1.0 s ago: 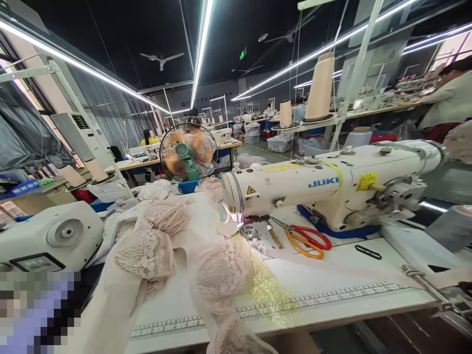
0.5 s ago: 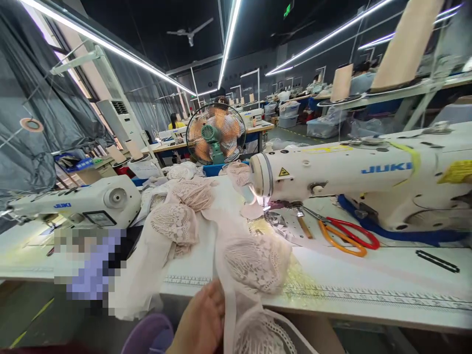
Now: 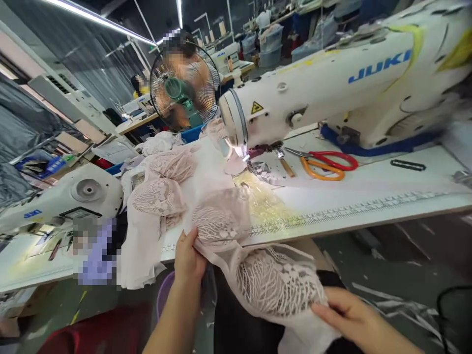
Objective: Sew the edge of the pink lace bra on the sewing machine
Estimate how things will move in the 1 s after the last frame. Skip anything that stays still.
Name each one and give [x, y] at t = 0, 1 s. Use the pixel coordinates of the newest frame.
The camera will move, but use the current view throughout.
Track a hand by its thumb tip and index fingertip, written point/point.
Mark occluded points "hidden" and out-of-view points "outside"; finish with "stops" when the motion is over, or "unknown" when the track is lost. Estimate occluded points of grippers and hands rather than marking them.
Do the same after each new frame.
pink lace bra: [237, 252] [260, 305]
left hand: [199, 226]/[197, 217] [250, 295]/[251, 282]

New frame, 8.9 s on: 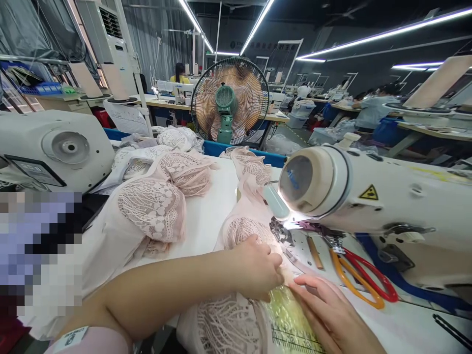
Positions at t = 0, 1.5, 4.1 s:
pink lace bra: [236, 290] [239, 262] [239, 247]
left hand: [268, 294]/[276, 281] [263, 244]/[265, 246] [265, 243]/[263, 246]
right hand: [304, 305]/[289, 291] [280, 263]/[272, 248] unknown

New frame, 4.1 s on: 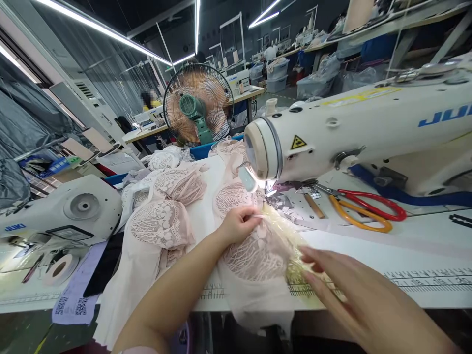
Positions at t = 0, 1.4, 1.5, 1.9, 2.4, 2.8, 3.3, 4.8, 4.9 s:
pink lace bra: [240, 231] [248, 225] [249, 224] [249, 224] [250, 224] [247, 221] [240, 212] [237, 181] [238, 181]
left hand: [259, 219]/[260, 222] [273, 230]/[270, 219] [275, 230]/[270, 220] [277, 225]/[272, 211] [278, 224]/[269, 214] [273, 220]/[267, 208] [259, 213]/[256, 204] [241, 212]/[236, 184] [240, 209]/[234, 182]

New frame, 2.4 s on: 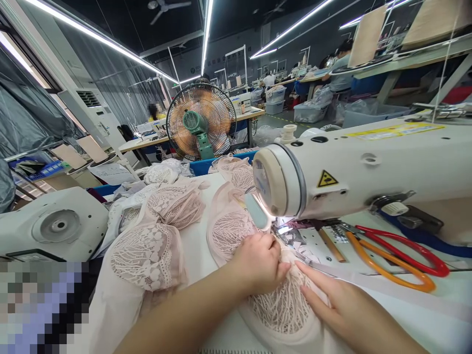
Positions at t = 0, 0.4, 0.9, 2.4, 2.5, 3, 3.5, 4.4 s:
pink lace bra: [254, 261] [251, 256] [244, 245] [241, 206] [241, 205] [237, 201] [235, 197] [232, 194]
left hand: [290, 267]/[278, 250] [284, 260]/[275, 242] [267, 250]/[262, 236] [245, 245]/[240, 209] [243, 241]/[237, 207] [285, 271]/[282, 255] [291, 302]/[289, 277] [271, 277]/[279, 279]
right hand: [307, 280]/[292, 263] [303, 275]/[288, 259] [304, 276]/[289, 268] [300, 270]/[288, 256] [301, 271]/[288, 256] [309, 288]/[302, 289] [325, 310]/[304, 289] [311, 283]/[292, 265]

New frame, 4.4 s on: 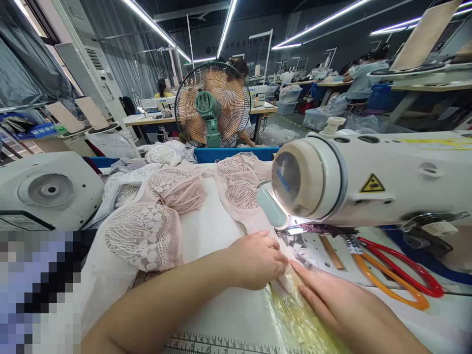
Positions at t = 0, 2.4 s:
pink lace bra: [240, 185] [249, 177]
left hand: [268, 272]/[275, 275] [219, 216]/[222, 198]
right hand: [306, 283]/[288, 263] [295, 273]/[280, 262]

